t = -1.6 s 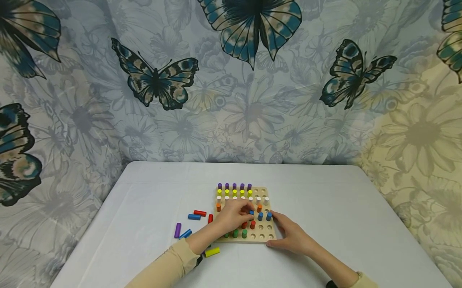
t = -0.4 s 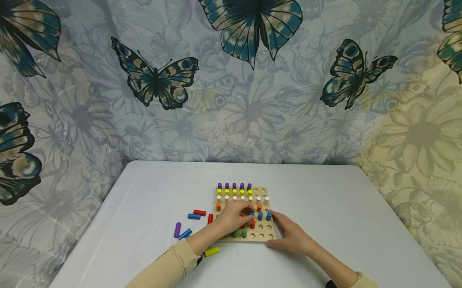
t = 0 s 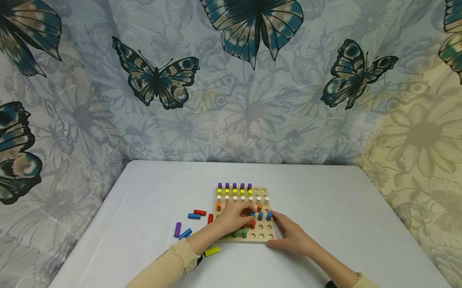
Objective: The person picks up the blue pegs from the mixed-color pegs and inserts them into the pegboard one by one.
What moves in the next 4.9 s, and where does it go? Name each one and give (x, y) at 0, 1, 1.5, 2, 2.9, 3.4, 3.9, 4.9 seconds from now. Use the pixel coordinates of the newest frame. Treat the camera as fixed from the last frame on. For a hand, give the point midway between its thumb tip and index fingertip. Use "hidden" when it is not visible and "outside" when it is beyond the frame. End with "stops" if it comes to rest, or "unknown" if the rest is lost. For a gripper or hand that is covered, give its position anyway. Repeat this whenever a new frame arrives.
left hand: (262, 216) (257, 213) (253, 209) (241, 208) (212, 214) (203, 224) (198, 234) (197, 241)

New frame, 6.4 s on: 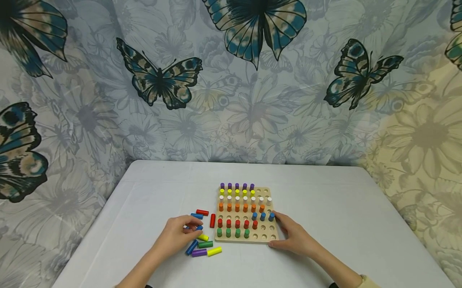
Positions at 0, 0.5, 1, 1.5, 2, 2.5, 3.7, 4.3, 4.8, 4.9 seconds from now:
blue peg: (198, 228) (211, 218) (224, 212) (235, 208) (244, 210) (245, 213) stops
left hand: (208, 229) (220, 220) (233, 213) (245, 209) (254, 211) (255, 214) (252, 213) (246, 211) (231, 210) (228, 211)

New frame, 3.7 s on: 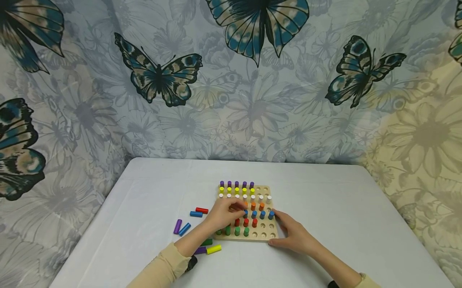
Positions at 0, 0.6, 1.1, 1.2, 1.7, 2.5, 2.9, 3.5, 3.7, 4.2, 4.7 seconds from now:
left hand: (252, 212) (245, 210) (231, 209) (227, 209) (213, 212) (198, 223) (198, 227) (198, 230) (199, 230) (198, 230) (200, 227)

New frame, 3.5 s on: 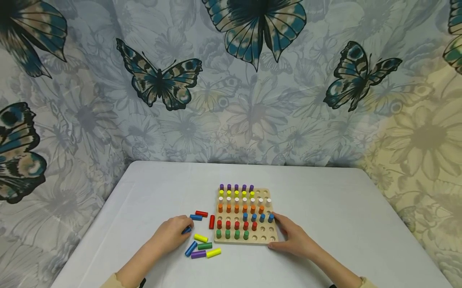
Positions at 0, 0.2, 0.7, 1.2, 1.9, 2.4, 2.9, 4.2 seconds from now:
blue peg: (186, 230) (187, 230) (187, 229) (189, 228) (199, 221) (211, 214) (223, 210) (236, 213)
left hand: (198, 233) (198, 233) (198, 233) (200, 230) (209, 223) (221, 215) (233, 211) (247, 214)

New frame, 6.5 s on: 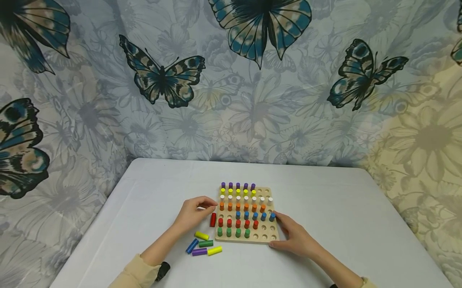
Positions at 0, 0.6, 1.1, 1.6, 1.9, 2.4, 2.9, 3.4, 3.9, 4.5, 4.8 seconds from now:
blue peg: (197, 215) (197, 215) (200, 216) (200, 217) (199, 217) (198, 218) (200, 218) (205, 215) (211, 213) (220, 210) (226, 209)
left hand: (222, 208) (207, 216) (208, 218) (209, 219) (209, 220) (209, 221) (211, 220) (215, 217) (220, 215) (229, 212) (235, 211)

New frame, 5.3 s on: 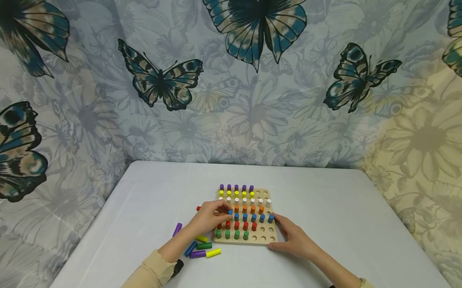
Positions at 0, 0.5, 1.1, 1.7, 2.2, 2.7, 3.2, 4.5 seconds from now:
left hand: (239, 214) (239, 215) (238, 216) (236, 214) (232, 210) (223, 210) (212, 217) (204, 246)

